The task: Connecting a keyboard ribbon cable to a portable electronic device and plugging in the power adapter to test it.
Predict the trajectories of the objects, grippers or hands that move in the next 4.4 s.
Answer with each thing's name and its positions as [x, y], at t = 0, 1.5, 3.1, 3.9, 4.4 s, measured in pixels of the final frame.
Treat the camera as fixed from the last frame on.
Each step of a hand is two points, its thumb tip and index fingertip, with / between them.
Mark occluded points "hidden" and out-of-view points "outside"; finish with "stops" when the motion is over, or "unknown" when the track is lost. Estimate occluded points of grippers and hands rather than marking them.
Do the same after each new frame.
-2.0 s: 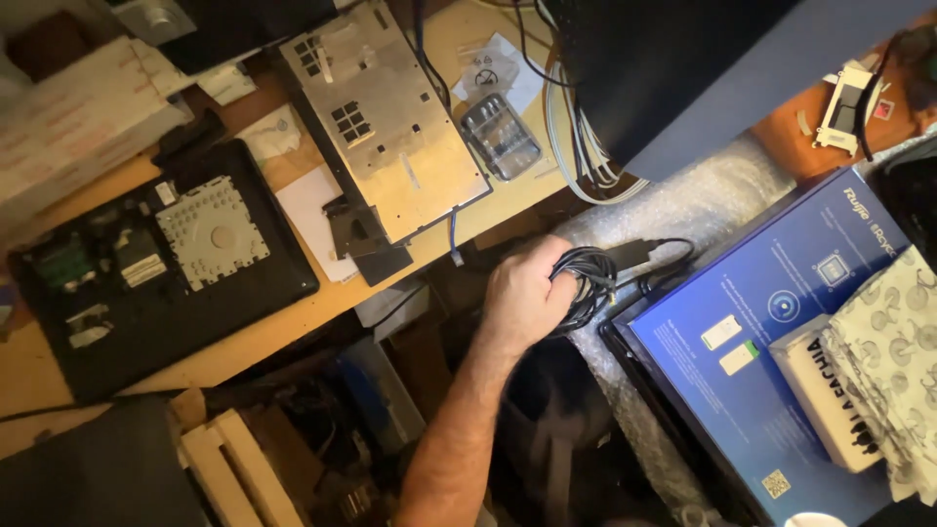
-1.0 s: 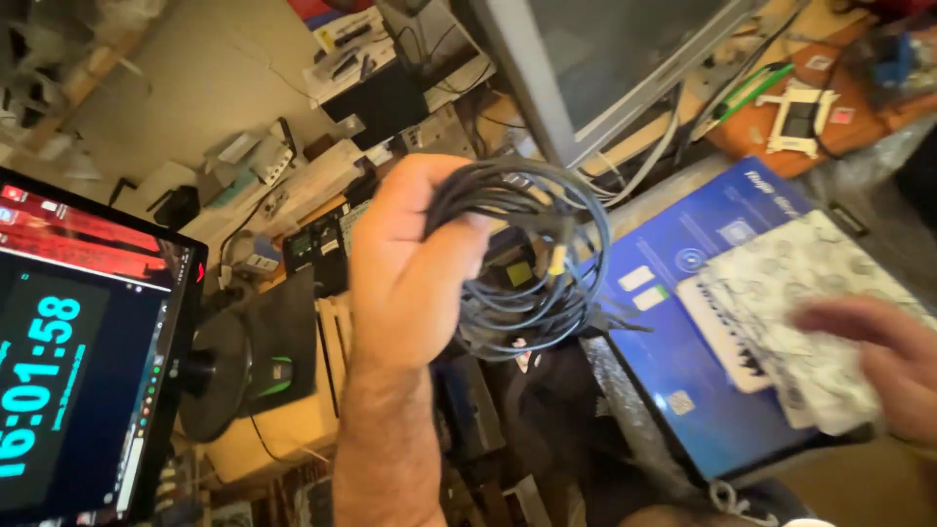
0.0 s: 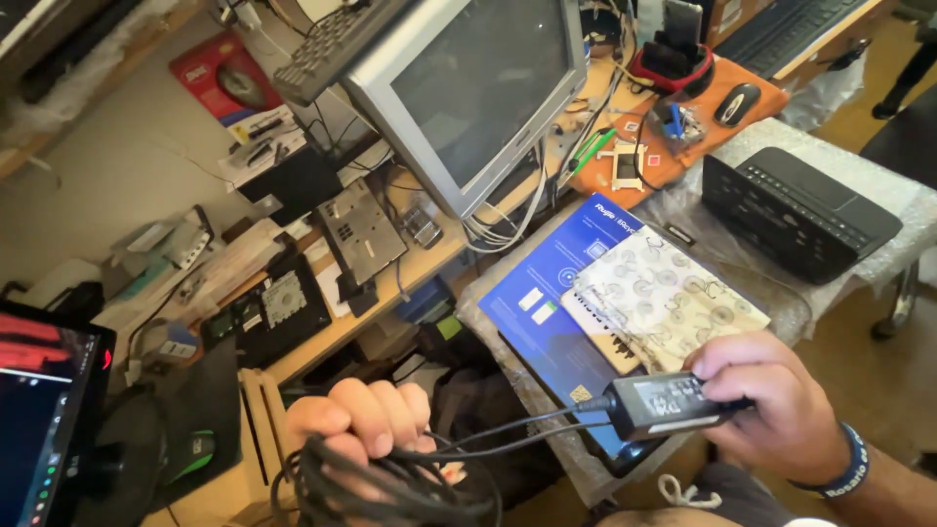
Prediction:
black power adapter with coiled cable: [490, 446] outside outside outside outside
left hand: [340, 446]/[345, 431] outside outside outside outside
right hand: [686, 412]/[713, 388] outside outside outside outside

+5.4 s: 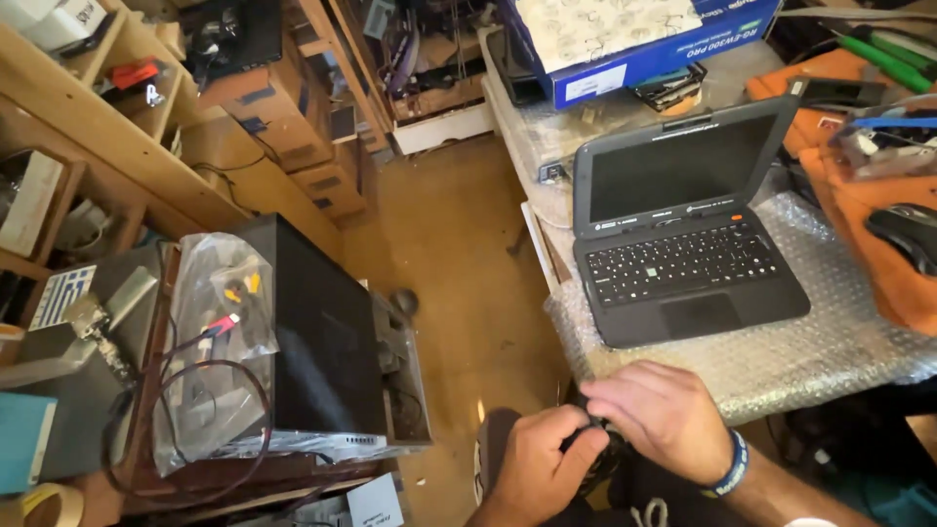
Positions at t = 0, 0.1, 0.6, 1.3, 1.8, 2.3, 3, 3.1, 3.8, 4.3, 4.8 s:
black power adapter with coiled cable: [597, 446] [602, 436] [560, 389] [561, 349] [552, 358] [541, 353] [589, 380] [579, 379] [523, 431] [536, 422] [676, 186]
small dark gray laptop: [681, 234] [681, 234] [681, 234] [684, 242] [690, 241] [754, 297] [793, 353] [783, 351] [746, 277] [744, 254] [710, 251]
left hand: [602, 433]/[590, 439] [590, 412]/[574, 433] [541, 355]/[555, 339] [565, 300]/[576, 288] [549, 310]/[565, 302] [554, 353]/[554, 357] [601, 396]/[600, 397] [591, 393]/[591, 399] [509, 402]/[521, 400] [531, 401]/[539, 395] [653, 217]/[621, 229]
right hand: [591, 409]/[585, 389] [595, 397]/[588, 365] [757, 286]/[796, 253] [774, 234]/[785, 254] [785, 240]/[775, 267] [816, 290]/[783, 292] [833, 319]/[798, 319] [830, 321]/[795, 326] [884, 287]/[864, 301] [852, 201]/[847, 204] [737, 228]/[759, 237]

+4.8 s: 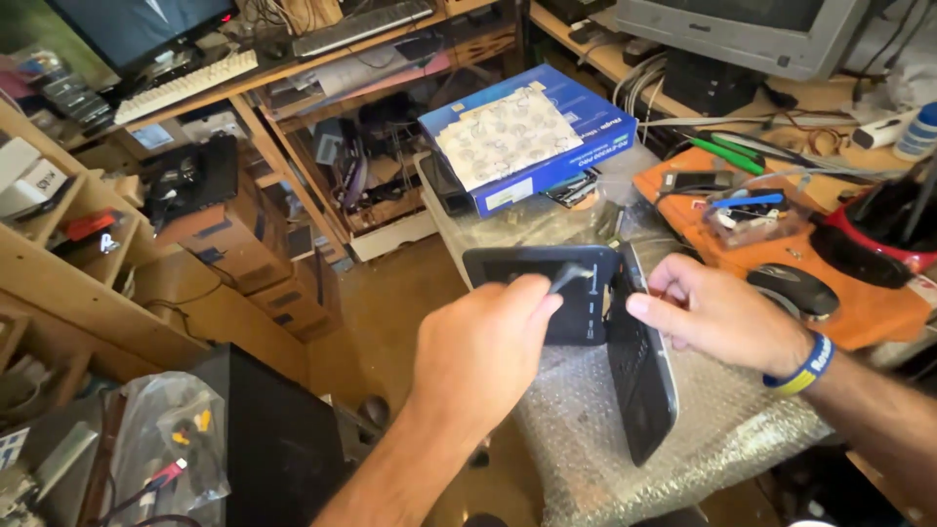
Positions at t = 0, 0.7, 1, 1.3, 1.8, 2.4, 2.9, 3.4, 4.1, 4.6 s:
black power adapter with coiled cable: [564, 278] [603, 257] [598, 264] [583, 281] [448, 391] [395, 414] [557, 313] [635, 340] [631, 341] [601, 329]
small dark gray laptop: [615, 325] [619, 316] [619, 316] [619, 316] [646, 313] [642, 354] [644, 451] [677, 452] stops
left hand: [551, 306]/[529, 319] [581, 287]/[577, 283] [561, 297]/[563, 286] [565, 300]/[543, 308] [430, 388]/[435, 370] [378, 378]/[385, 361] [554, 348]/[566, 325] [680, 371]/[691, 359] [676, 373]/[690, 362] [700, 367]/[705, 361]
right hand: [632, 302]/[655, 306] [667, 274]/[649, 250] [676, 269]/[658, 241] [683, 283]/[662, 249] [702, 287]/[684, 294] [788, 328]/[774, 290] [763, 438]/[739, 393] [752, 435]/[727, 392] [747, 437]/[744, 396] [750, 439]/[750, 403]

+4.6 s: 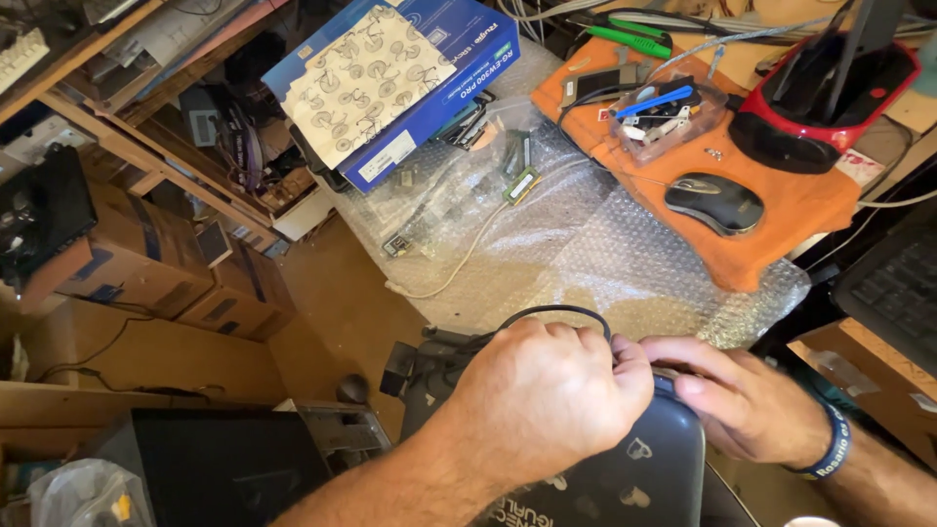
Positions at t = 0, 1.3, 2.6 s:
black power adapter with coiled cable: [490, 340] [455, 348] [394, 290]
small dark gray laptop: [608, 454] [599, 460] [578, 327]
left hand: [609, 360]/[613, 353] [593, 382]/[598, 389] [362, 265]/[345, 218]
right hand: [684, 397]/[673, 379] [643, 393]/[612, 359] [710, 232]/[679, 195]

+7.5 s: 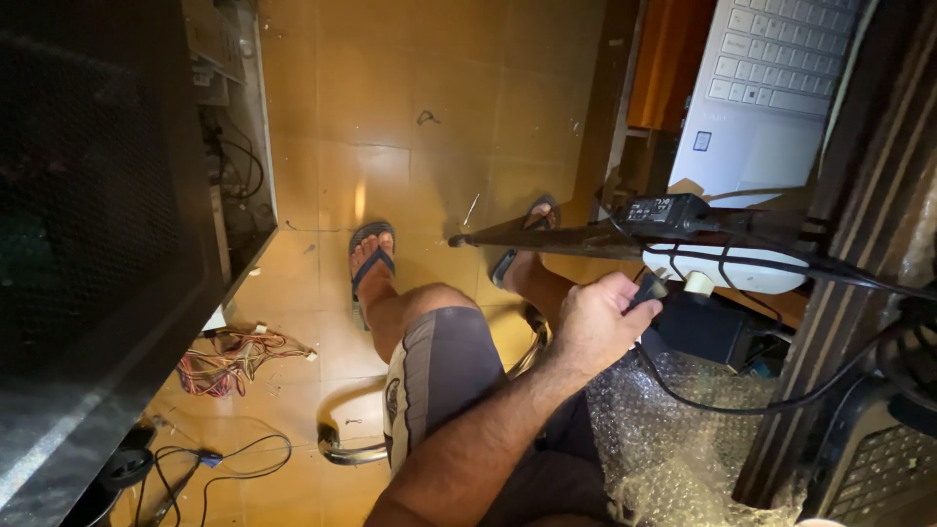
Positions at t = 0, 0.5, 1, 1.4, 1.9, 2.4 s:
black power adapter with coiled cable: [676, 300] [680, 306] [881, 283] [881, 283] [881, 283] hidden
small dark gray laptop: hidden hidden hidden [903, 422] [886, 389] [879, 379]
left hand: [659, 311]/[643, 297] [650, 292]/[652, 282] [637, 286]/[633, 277] [619, 293]/[612, 298] [502, 431]/[499, 424] [506, 447]/[501, 441]

